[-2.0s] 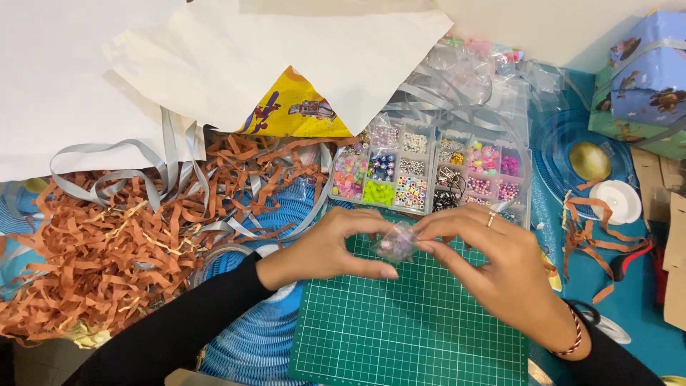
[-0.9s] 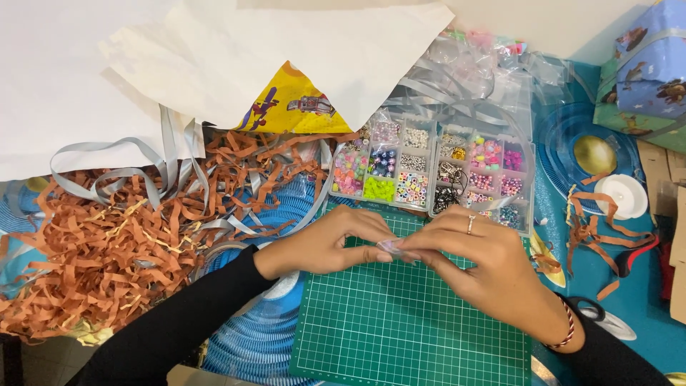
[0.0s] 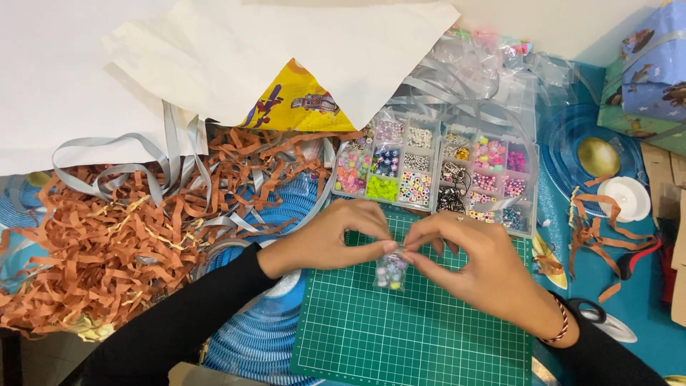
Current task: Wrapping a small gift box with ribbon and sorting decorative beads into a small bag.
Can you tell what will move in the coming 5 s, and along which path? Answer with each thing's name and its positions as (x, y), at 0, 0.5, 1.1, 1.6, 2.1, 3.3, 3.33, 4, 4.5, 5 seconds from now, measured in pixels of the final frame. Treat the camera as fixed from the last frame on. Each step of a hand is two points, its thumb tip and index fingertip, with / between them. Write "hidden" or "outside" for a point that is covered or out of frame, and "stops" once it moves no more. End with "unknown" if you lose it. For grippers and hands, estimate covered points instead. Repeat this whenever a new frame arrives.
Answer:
small clear zip bag of pastel beads: (391, 270) (390, 275) (394, 275) (402, 273) (400, 281) (397, 270) stops
small clear zip bag for dark blue beads: hidden hidden hidden hidden hidden hidden hidden hidden (385, 177) (394, 231)
left hand: (394, 249)/(397, 255) (394, 252)/(395, 258) (396, 257)/(401, 260) (393, 251)/(400, 259) (390, 255)/(394, 266) (362, 190)/(365, 240) (365, 192)/(365, 240) (338, 169)/(354, 226) (381, 211)/(373, 183) (392, 233)/(402, 204)
right hand: (406, 258)/(404, 243) (404, 256)/(397, 256) (403, 256)/(411, 264) (408, 252)/(418, 266) (398, 256)/(407, 268) (401, 253)/(413, 256) (404, 247)/(417, 252) (393, 164)/(385, 138) (401, 176)/(396, 177) (393, 220)/(403, 233)

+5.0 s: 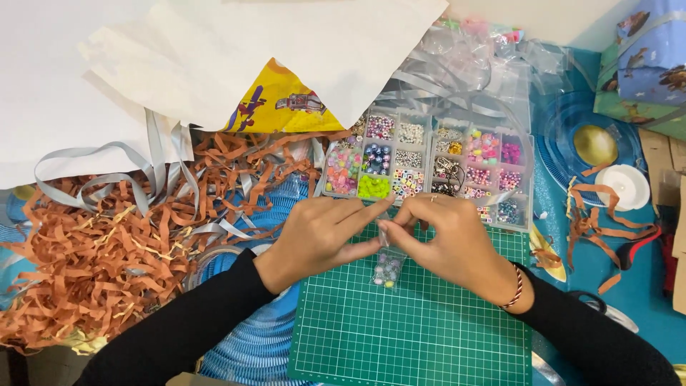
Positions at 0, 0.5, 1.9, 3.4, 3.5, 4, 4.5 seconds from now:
small clear zip bag for dark blue beads: (385, 233) (387, 247) (386, 260) (361, 197) (360, 196) (360, 190) (361, 190)
left hand: (383, 235)/(391, 204) (389, 258)/(397, 222) (395, 275)/(397, 256) (374, 214)/(366, 179) (373, 213)/(367, 179) (372, 208)/(367, 170) (372, 209)/(367, 172)
right hand: (383, 222)/(394, 235) (387, 236)/(406, 246) (389, 158)/(386, 158) (371, 193)/(359, 181) (374, 190)/(362, 177) (384, 170)/(376, 168) (387, 167)/(379, 157)

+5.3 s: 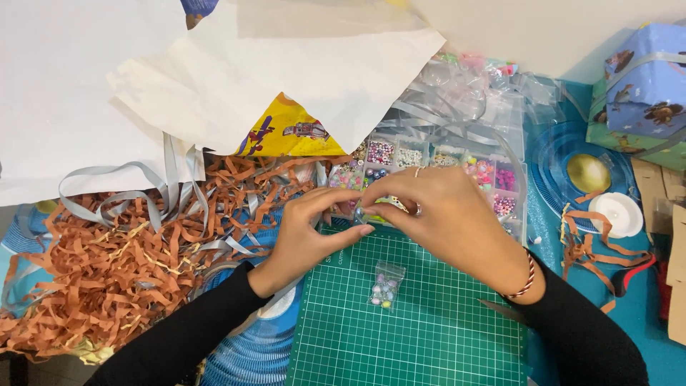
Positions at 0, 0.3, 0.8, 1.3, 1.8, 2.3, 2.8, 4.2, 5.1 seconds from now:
small clear zip bag for dark blue beads: (359, 213) (361, 210) (360, 211) (360, 210) (358, 206) (356, 207) (358, 205) (353, 202) (334, 218)
left hand: (368, 229)/(365, 195) (368, 228)/(368, 194) (370, 229)/(368, 194) (370, 229)/(369, 192) (369, 224)/(363, 188) (369, 223)/(358, 188) (368, 223)/(363, 187) (360, 210)/(366, 188) (361, 226)/(364, 202)
right hand: (373, 207)/(367, 202) (391, 174)/(388, 174) (379, 179)/(377, 176) (373, 180)/(376, 173) (371, 165)/(368, 161) (358, 199)/(354, 195) (378, 179)/(376, 178) (387, 182)/(385, 177) (346, 210)/(344, 203)

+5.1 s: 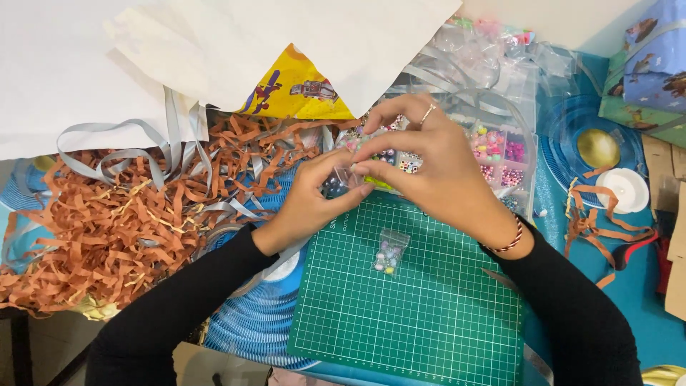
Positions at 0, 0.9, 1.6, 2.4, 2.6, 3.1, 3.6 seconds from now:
small clear zip bag for dark blue beads: (341, 181) (364, 178) (372, 186) (363, 197) (370, 200) (383, 208) (430, 252)
left hand: (370, 186)/(374, 162) (364, 174)/(385, 180) (365, 178)/(384, 168) (366, 180)/(362, 193) (371, 182)/(374, 187) (377, 192)/(383, 194) (312, 139)/(336, 136)
right hand: (358, 165)/(356, 159) (372, 168)/(383, 171) (379, 174)/(388, 183) (378, 186)/(389, 188) (380, 187)/(387, 189) (390, 194)/(404, 202) (459, 256)/(448, 221)

